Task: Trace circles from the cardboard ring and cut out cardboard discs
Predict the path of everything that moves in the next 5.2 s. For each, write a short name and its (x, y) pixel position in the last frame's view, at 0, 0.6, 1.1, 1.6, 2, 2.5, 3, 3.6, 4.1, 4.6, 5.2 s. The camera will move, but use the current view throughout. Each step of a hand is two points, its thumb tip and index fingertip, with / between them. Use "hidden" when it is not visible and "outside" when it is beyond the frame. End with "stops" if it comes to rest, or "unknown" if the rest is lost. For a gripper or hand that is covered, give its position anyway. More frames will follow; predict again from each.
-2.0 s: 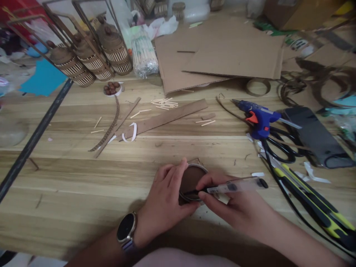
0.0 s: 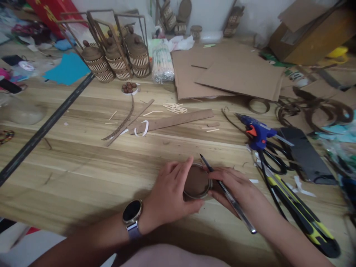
clear pen with black tip: (228, 195) (247, 193) (226, 169) (218, 164) (210, 160) (233, 158) (234, 187) (222, 178) (238, 193) (229, 188) (249, 218)
left hand: (199, 200)/(194, 157) (199, 194)/(196, 158) (200, 194)/(194, 161) (201, 195)/(194, 161) (201, 195)/(193, 160) (201, 195)/(193, 160) (199, 196)/(190, 153) (197, 194)/(190, 153) stops
right hand: (211, 186)/(206, 180) (223, 180)/(214, 172) (206, 173)/(207, 183) (203, 170)/(205, 181) (198, 164)/(203, 176) (208, 161)/(207, 166) (208, 183)/(202, 181) (202, 179)/(195, 177) (210, 181)/(204, 181) (205, 178)/(199, 179) (221, 190)/(214, 188)

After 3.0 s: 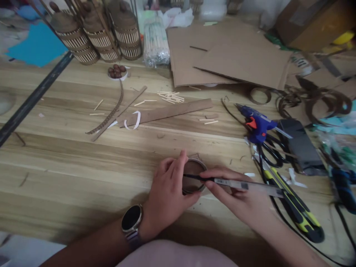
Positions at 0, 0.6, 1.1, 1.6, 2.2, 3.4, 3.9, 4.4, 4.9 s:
clear pen with black tip: (234, 184) (221, 174) (237, 191) (229, 186) (249, 219) (233, 225) (233, 160) (226, 155) (232, 208)
right hand: (205, 180)/(199, 178) (199, 176)/(192, 174) (208, 179)/(202, 178) (203, 176)/(196, 176) (219, 188)/(213, 186) (218, 196)/(208, 201) (214, 162)/(216, 175) (201, 159)/(202, 165) (210, 185)/(207, 184)

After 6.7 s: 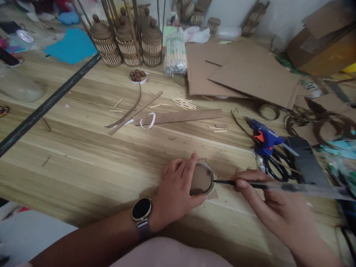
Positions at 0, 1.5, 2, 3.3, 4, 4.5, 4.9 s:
clear pen with black tip: (275, 187) (233, 200) (258, 224) (234, 197) (235, 188) (233, 195) (233, 181)
right hand: (238, 181)/(235, 188) (209, 184)/(202, 183) (226, 193)/(219, 191) (209, 180)/(203, 177) (210, 176)/(204, 174) (209, 188)/(202, 187) (213, 179)/(207, 186)

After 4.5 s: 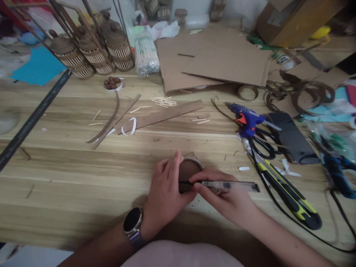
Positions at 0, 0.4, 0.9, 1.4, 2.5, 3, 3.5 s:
clear pen with black tip: (220, 185) (218, 170) (208, 162) (204, 144) (225, 163) (228, 168) (228, 168)
cardboard ring: (190, 175) (189, 175) (188, 175) (189, 175) (156, 155) (135, 157) (133, 155)
left hand: (194, 185)/(181, 148) (193, 187)/(182, 148) (193, 188)/(181, 149) (192, 187)/(182, 150) (162, 165)/(158, 169) (141, 164)/(140, 161) (140, 166)/(137, 154)
right hand: (196, 182)/(190, 183) (198, 173)/(195, 180) (195, 171)/(199, 182) (198, 158)/(201, 166) (229, 156)/(211, 149) (187, 189)/(189, 165) (204, 199)/(193, 175)

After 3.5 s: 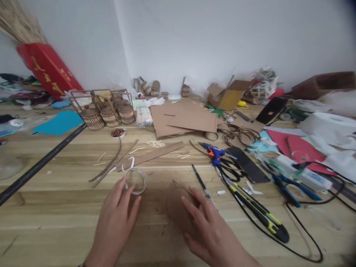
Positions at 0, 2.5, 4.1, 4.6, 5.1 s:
small square cardboard piece: (180, 205) (166, 207) (170, 209) (168, 209) (153, 194)
black scissors: (230, 168) (212, 203) hidden hidden (186, 208)
left hand: (137, 197)/(134, 187) (168, 203)/(172, 191) (177, 203)/(176, 192) (176, 201)/(174, 194) (162, 186)/(164, 176)
right hand: (195, 229)/(180, 199) (205, 200)/(201, 188) unknown

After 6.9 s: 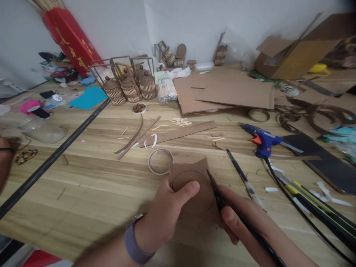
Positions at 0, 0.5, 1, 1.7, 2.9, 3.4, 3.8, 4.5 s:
small square cardboard piece: (194, 191) (194, 192) (194, 193) (195, 192) (192, 189) (198, 202) stops
black scissors: (229, 209) (229, 208) (229, 209) (229, 209) (253, 211) (253, 219) (244, 215) (241, 215)
left hand: (203, 180)/(195, 172) (202, 180)/(198, 170) (205, 180)/(200, 177) (204, 179)/(202, 174) (202, 178)/(199, 171) (212, 193)/(212, 180) (208, 192)/(208, 179) (209, 196)/(205, 184)
right hand: (219, 211)/(210, 216) (216, 206)/(211, 215) (217, 210)/(214, 219) (216, 209)/(209, 215) (241, 217)/(220, 198) (233, 227)/(219, 210) (228, 229)/(218, 213) (221, 223)/(227, 219)

